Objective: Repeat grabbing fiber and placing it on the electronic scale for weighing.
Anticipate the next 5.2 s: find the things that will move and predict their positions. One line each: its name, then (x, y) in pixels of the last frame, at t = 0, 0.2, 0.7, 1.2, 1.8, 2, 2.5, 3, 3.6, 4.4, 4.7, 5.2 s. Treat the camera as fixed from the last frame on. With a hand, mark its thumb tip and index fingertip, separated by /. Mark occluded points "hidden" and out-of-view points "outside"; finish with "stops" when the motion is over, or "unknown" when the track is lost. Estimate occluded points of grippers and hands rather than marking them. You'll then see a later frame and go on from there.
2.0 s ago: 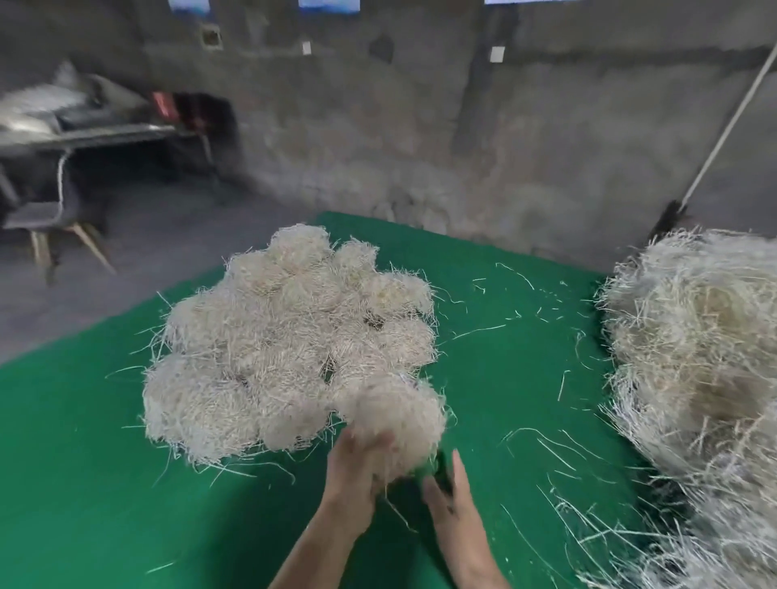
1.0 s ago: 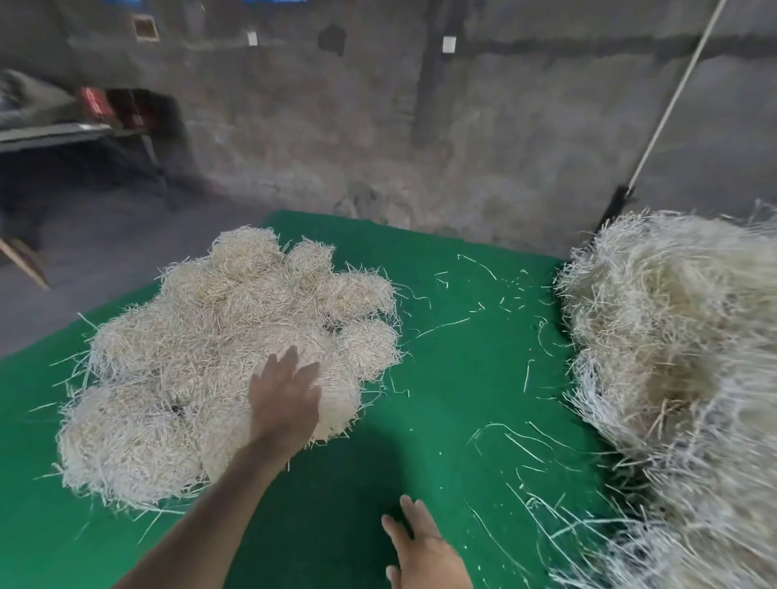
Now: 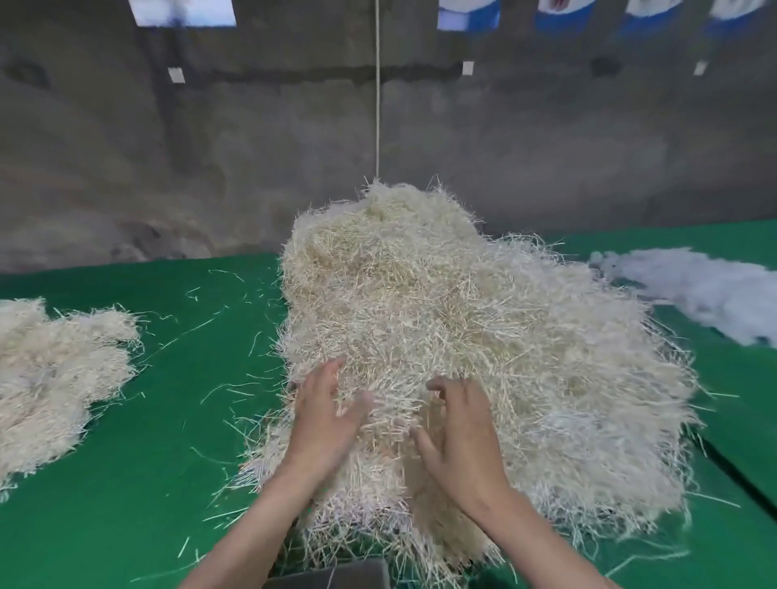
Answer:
bunch of pale shredded fiber: hidden (393, 419) (370, 282) (373, 336) (345, 335) (357, 338) (363, 334) (380, 324) (336, 343) (329, 349) (333, 343) (309, 326)
left hand: (371, 394)/(353, 356) (398, 428)/(391, 394) (410, 320)/(400, 314) (377, 320)/(370, 310) (336, 297)/(325, 299) (349, 318)/(340, 311) (319, 344)/(276, 326) (401, 336)/(394, 332) (326, 309)/(307, 303) (334, 330)/(318, 315) (342, 316)/(333, 306) (319, 303)/(314, 297)
right hand: (410, 423)/(422, 370) (395, 447)/(419, 333) (384, 295)/(368, 239) (460, 358)/(443, 322) (439, 378)/(430, 342) (397, 345)/(382, 282) (421, 307)/(423, 292) (386, 306)/(390, 281) (443, 368)/(417, 340) (429, 399)/(427, 366) (417, 342)/(415, 329) (389, 341)/(382, 333)

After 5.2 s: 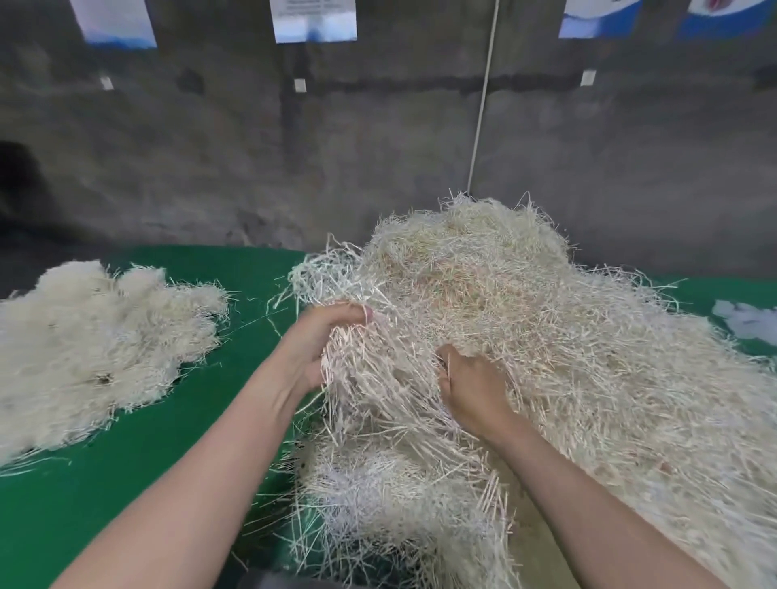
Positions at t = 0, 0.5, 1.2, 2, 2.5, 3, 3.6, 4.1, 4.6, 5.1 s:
bunch of pale shredded fiber: (358, 340) (346, 301) (334, 298) (395, 337) (376, 312) (384, 341) (380, 303) (302, 258) (379, 298) (416, 369)
left hand: (371, 319)/(369, 311) (358, 278)/(349, 268) (366, 280)/(361, 270) (365, 358)/(373, 355) (370, 278)/(403, 276) (396, 329)/(392, 325) (372, 312)/(372, 306) (313, 291)/(296, 278) (375, 333)/(381, 342) (388, 335)/(393, 316)
right hand: (441, 367)/(436, 356) (512, 401)/(503, 385) (437, 411)/(427, 395) (431, 394)/(442, 297) (421, 376)/(417, 310) (495, 378)/(481, 369) (493, 394)/(486, 405) (522, 431)/(501, 390) (411, 274)/(434, 226) (436, 331)/(444, 335)

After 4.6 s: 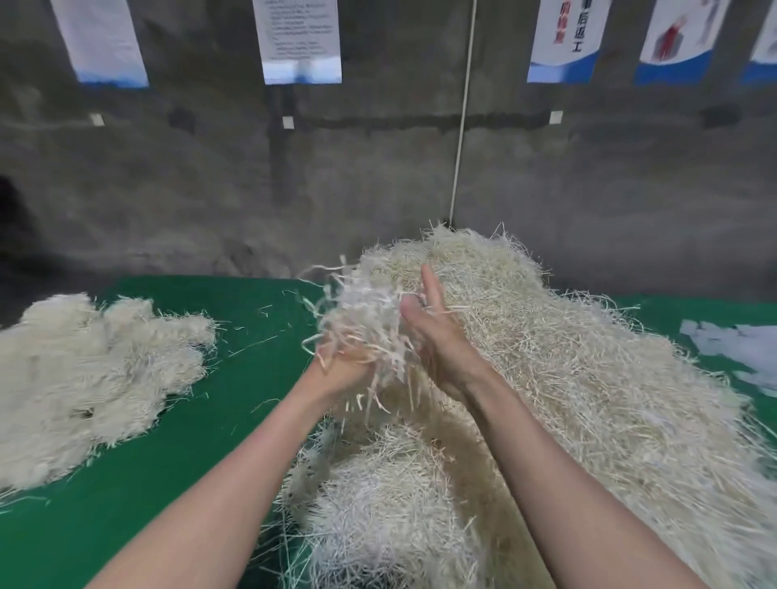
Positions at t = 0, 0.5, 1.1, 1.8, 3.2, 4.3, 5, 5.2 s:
bunch of pale shredded fiber: (362, 325) (398, 384) (307, 453) outside outside stops
small tuft of pale fiber: hidden hidden hidden hidden hidden hidden (462, 433) (475, 412)
left hand: (360, 358)/(365, 366) (371, 359)/(375, 341) (299, 403)/(316, 462) outside/(265, 571) outside/(193, 588) (210, 565)/(218, 536) (439, 428)/(447, 408) (478, 434)/(449, 385)
right hand: (389, 303)/(411, 259) (415, 355)/(424, 359) (322, 448)/(349, 394) outside outside/(304, 580) outside/(334, 551) (485, 427)/(488, 418) (489, 387)/(482, 381)

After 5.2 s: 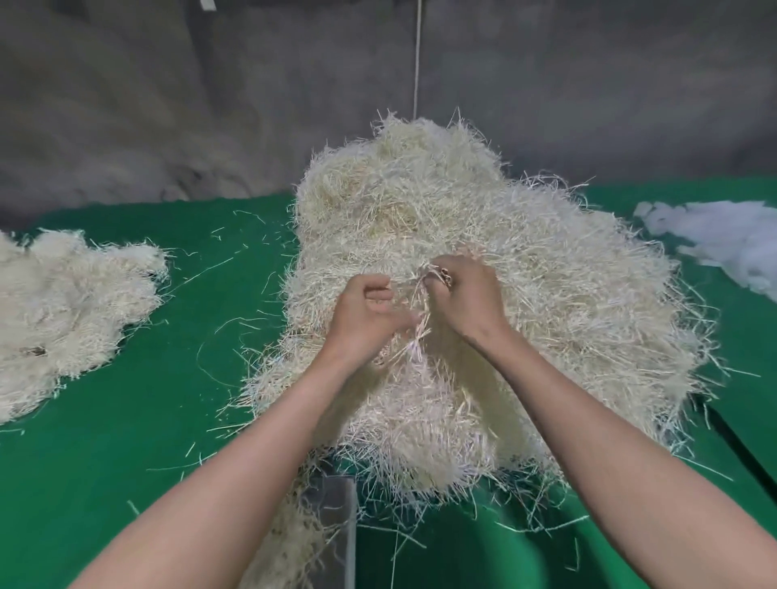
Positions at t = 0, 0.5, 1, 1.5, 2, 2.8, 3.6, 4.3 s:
small tuft of pale fiber: (415, 298) (379, 282) (309, 282) (306, 289) (328, 306) (261, 277) (258, 252) (281, 272)
left hand: (417, 317)/(390, 275) (379, 268)/(376, 261) (307, 248)/(302, 243) (319, 253)/(306, 252) (309, 316)/(304, 308) (262, 287)/(242, 297) (265, 251)/(250, 274) (279, 230)/(255, 228)
right hand: (428, 272)/(423, 268) (402, 274)/(399, 236) (413, 328)/(411, 320) (326, 345)/(322, 322) (378, 317)/(385, 320) (411, 326)/(406, 348) (388, 339)/(393, 351) (275, 335)/(298, 265)

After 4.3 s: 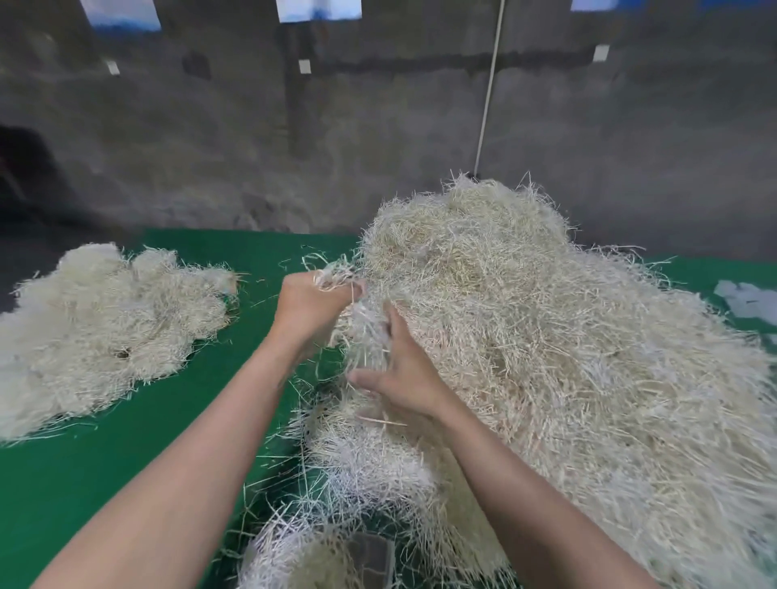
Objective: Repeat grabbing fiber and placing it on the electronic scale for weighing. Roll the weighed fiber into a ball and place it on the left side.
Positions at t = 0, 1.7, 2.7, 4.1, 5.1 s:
small tuft of pale fiber: (359, 318) (239, 324) (272, 503) hidden hidden
left hand: (365, 280)/(344, 275) (214, 319)/(238, 314) (245, 490)/(242, 479) (116, 530)/(148, 468) (119, 504)/(150, 455)
right hand: (346, 378)/(373, 312) (375, 427)/(372, 419) (318, 510)/(315, 462) (261, 541)/(281, 464) (265, 514)/(276, 463)

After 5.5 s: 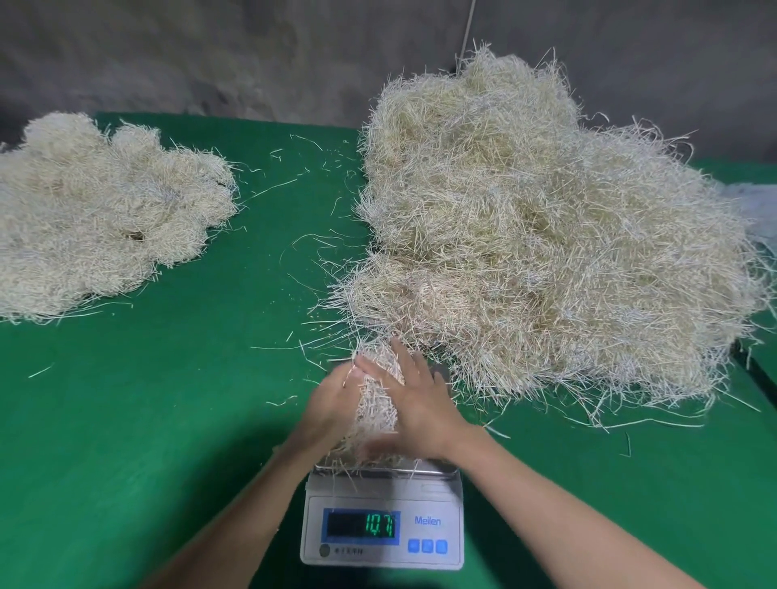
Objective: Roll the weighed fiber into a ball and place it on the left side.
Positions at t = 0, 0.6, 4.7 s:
bunch of pale shredded fiber: (375, 401) (371, 286) (411, 285)
left hand: (361, 366)/(374, 360) (368, 224)/(399, 252) (400, 222)/(406, 252)
right hand: (362, 451)/(355, 353) (365, 322)/(365, 246) (425, 234)/(418, 245)

